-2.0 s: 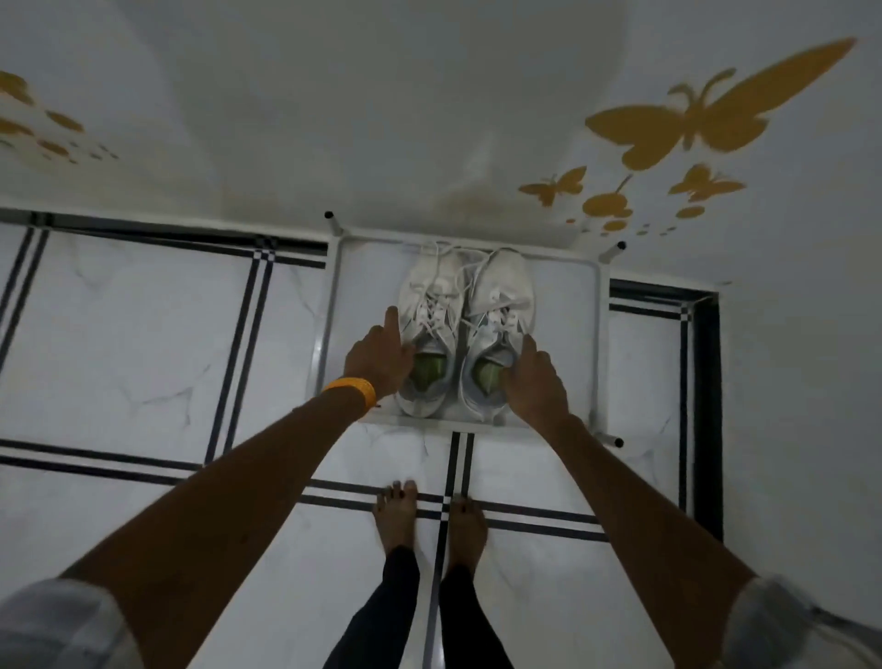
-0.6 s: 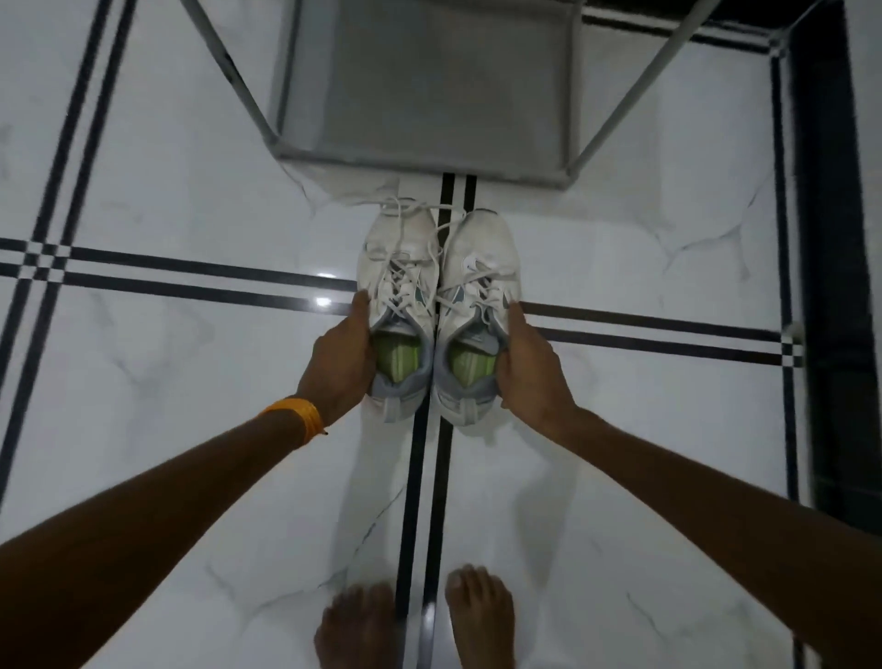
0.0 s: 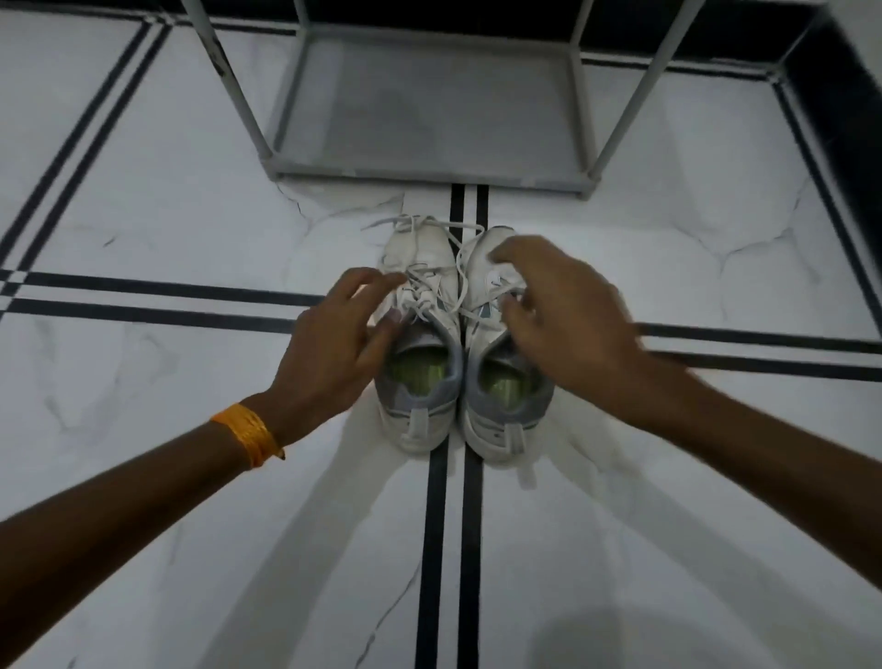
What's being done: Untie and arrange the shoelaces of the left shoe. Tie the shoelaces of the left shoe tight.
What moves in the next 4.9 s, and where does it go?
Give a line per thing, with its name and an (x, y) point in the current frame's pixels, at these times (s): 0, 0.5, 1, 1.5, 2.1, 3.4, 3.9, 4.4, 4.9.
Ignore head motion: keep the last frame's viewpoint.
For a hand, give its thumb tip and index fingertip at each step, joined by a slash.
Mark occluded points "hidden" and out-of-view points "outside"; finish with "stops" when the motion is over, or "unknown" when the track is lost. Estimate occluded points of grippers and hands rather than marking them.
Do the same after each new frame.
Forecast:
white sneaker with green insole: (418, 335) (415, 354) (415, 358) (396, 404) (400, 399) (401, 389) (413, 352) (414, 360) (416, 358)
left hand: (405, 315)/(407, 284) (394, 316)/(387, 323) (413, 333)/(385, 325) (469, 320)/(429, 309) (450, 104)/(425, 191) (410, 110)/(406, 185) (260, 297)/(243, 299) (378, 326)/(379, 330) (367, 338)/(366, 335)
right hand: (500, 299)/(489, 257) (445, 320)/(452, 334) (429, 337)/(472, 343) (412, 150)/(469, 169) (404, 207)/(426, 218) (428, 192)/(443, 214) (577, 318)/(595, 316) (459, 324)/(454, 332) (473, 334)/(479, 340)

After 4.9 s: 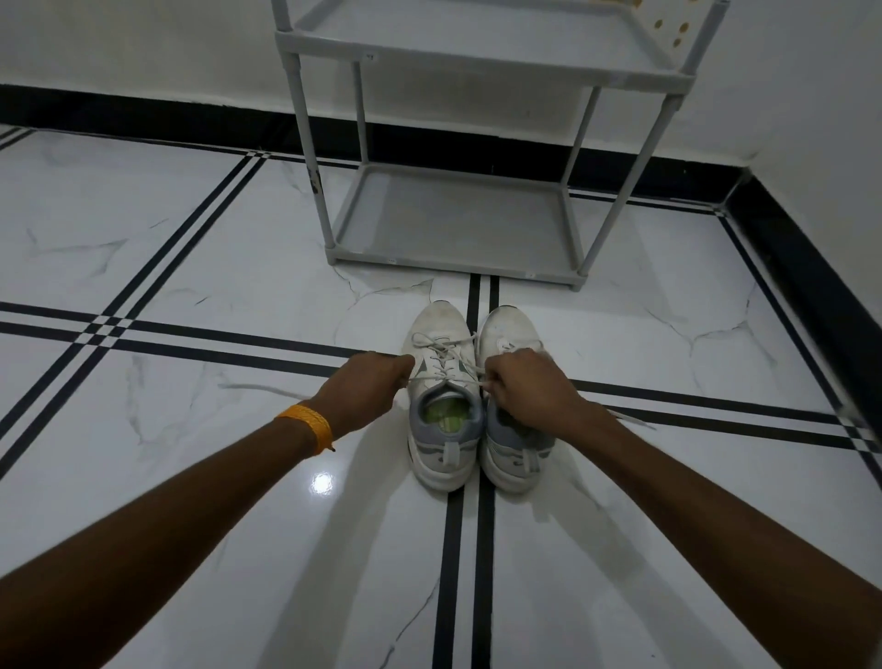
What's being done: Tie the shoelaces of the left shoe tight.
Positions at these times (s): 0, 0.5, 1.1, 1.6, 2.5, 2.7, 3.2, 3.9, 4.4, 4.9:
left hand: (404, 379)/(403, 377) (425, 325)/(439, 341) (449, 343)/(433, 334) (449, 350)/(447, 343) (444, 337)/(433, 341) (438, 333)/(426, 337) (426, 330)/(415, 337) (388, 352)/(380, 344) (357, 370)/(365, 373) (367, 376)/(366, 374)
right hand: (489, 378)/(493, 385) (473, 336)/(456, 337) (459, 347)/(463, 339) (455, 357)/(457, 344) (459, 345)/(455, 360) (461, 344)/(461, 325) (464, 340)/(471, 341) (490, 360)/(500, 361) (505, 369)/(507, 355) (509, 373)/(512, 364)

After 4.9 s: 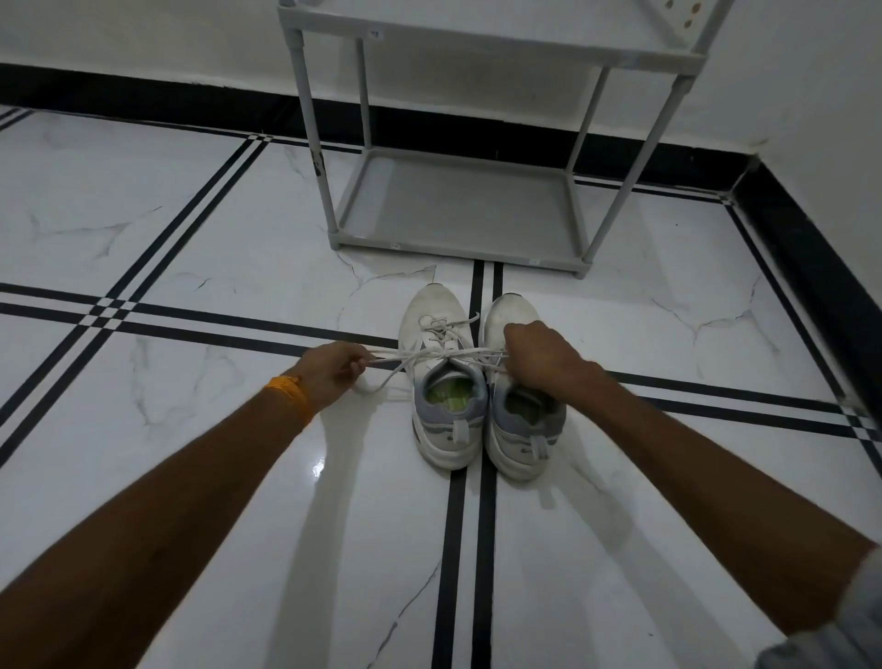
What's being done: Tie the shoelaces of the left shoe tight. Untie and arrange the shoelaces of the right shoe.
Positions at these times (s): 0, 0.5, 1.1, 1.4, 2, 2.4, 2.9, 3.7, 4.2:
white sneaker with green insole: (444, 375) (443, 376) (435, 378) (425, 377) (438, 393) stops
left hand: (370, 361)/(369, 358) (440, 346)/(433, 349) (427, 337)/(409, 358) (412, 337)/(396, 359) (511, 365)/(509, 365) (495, 371)/(492, 368) (489, 361)/(484, 368) (507, 385)/(486, 377) (533, 331)/(492, 345)
right hand: (512, 358)/(516, 349) (479, 365)/(474, 364) (479, 373)/(473, 363) (466, 373)/(462, 365) (535, 377)/(532, 353) (525, 377)/(517, 365) (539, 364)/(559, 385) (526, 383)/(558, 366) (545, 295)/(568, 323)

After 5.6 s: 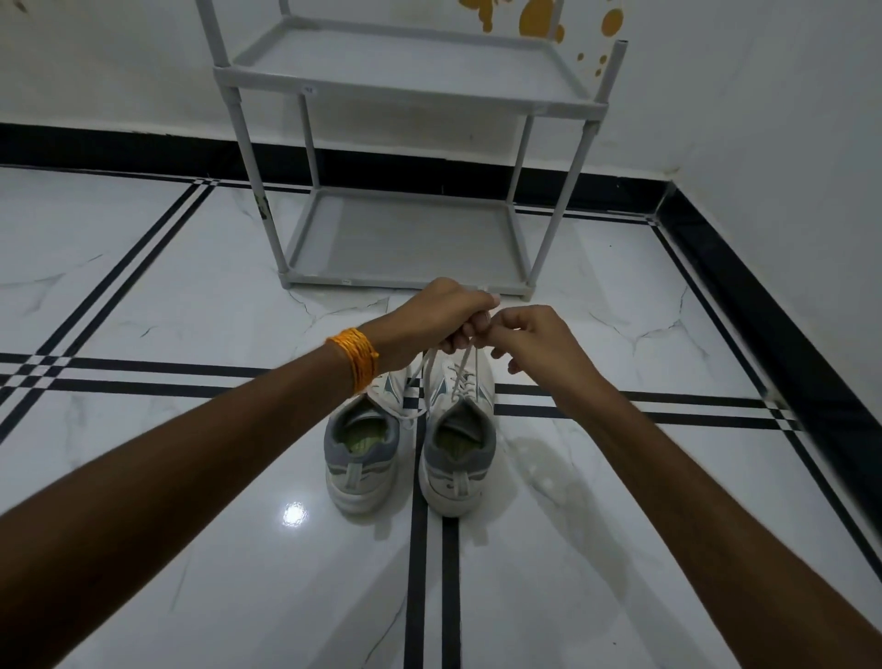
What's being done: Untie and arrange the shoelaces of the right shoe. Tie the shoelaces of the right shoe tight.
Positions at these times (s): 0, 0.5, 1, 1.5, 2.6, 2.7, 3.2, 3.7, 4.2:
left hand: (498, 298)/(485, 329) (487, 346)/(492, 318) (493, 320)/(501, 272) (486, 302)/(478, 321) (427, 374)/(432, 366) (445, 396)/(444, 391) (431, 390)/(429, 398) (419, 400)/(410, 403) (428, 399)/(412, 411)
right hand: (485, 331)/(478, 341) (515, 256)/(520, 240) (505, 190)/(489, 179) (494, 301)/(507, 292) (513, 393)/(513, 383) (481, 415)/(485, 408) (524, 397)/(515, 402) (532, 420)/(521, 417) (501, 383)/(495, 392)

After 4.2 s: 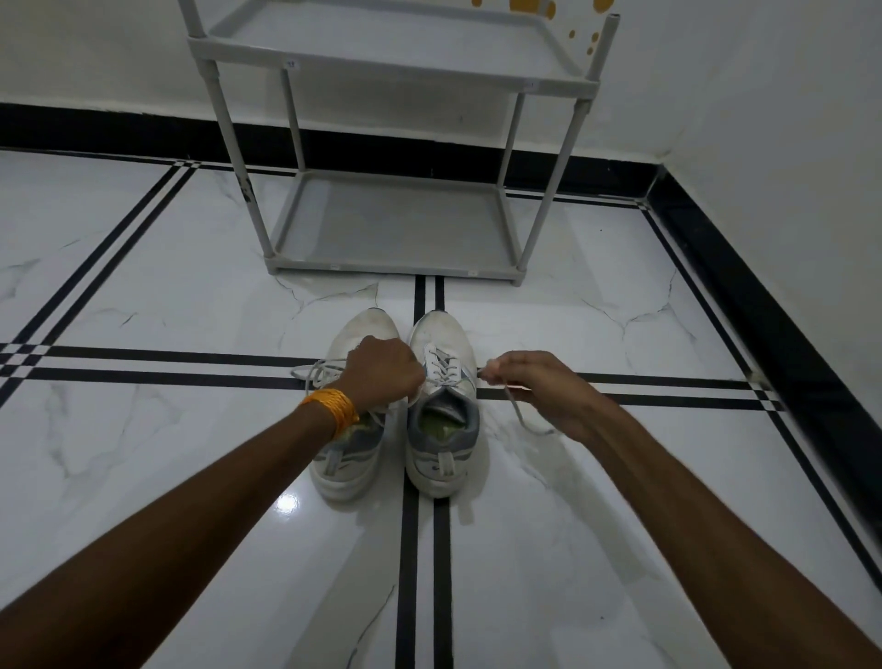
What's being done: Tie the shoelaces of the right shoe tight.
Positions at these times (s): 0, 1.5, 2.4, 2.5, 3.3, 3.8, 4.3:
left hand: (418, 384)/(402, 396) (461, 370)/(454, 360) (450, 363)/(451, 364) (445, 357)/(449, 364) (445, 346)/(432, 366) (402, 370)/(404, 369) (390, 371)/(393, 366)
right hand: (492, 367)/(485, 376) (461, 369)/(463, 361) (464, 368)/(462, 392) (462, 367)/(469, 396) (483, 371)/(490, 373) (506, 392)/(510, 399) (516, 404)/(519, 401)

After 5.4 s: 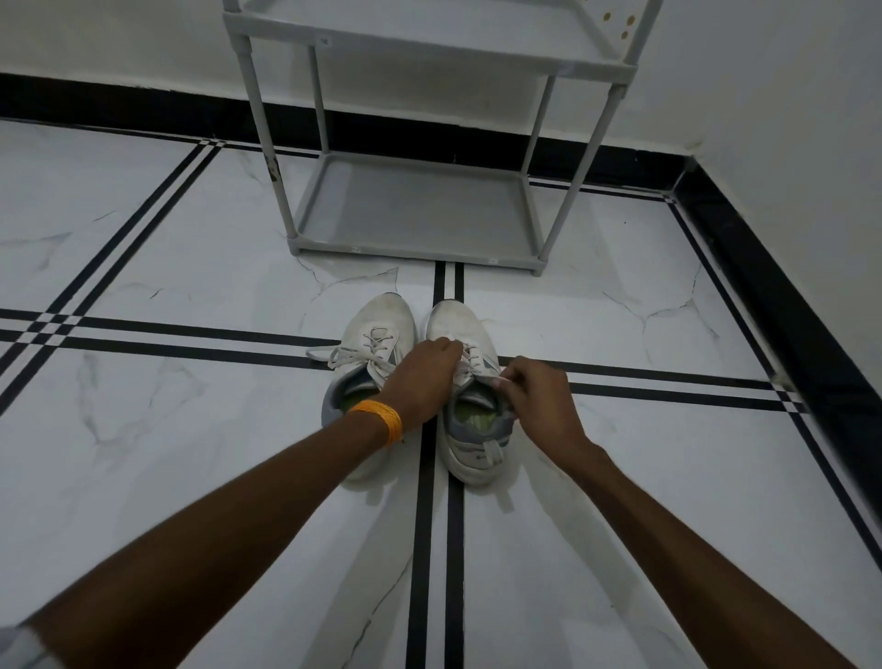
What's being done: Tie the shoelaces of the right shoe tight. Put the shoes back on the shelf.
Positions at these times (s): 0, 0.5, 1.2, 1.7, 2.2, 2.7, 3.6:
white sneaker with green insole: (364, 379) (364, 379) (364, 379) (377, 380) (387, 242) outside outside
white sneaker with green insole: (471, 392) (472, 393) (469, 397) (450, 377) (476, 260) outside outside
left hand: (455, 371)/(455, 362) (467, 352)/(443, 375) (466, 355)/(444, 360) (355, 385)/(348, 364) (359, 268)/(356, 231) outside outside
right hand: (496, 376)/(502, 385) (501, 386)/(501, 383) (504, 385)/(511, 395) (476, 378)/(480, 384) (519, 288)/(504, 273) outside outside

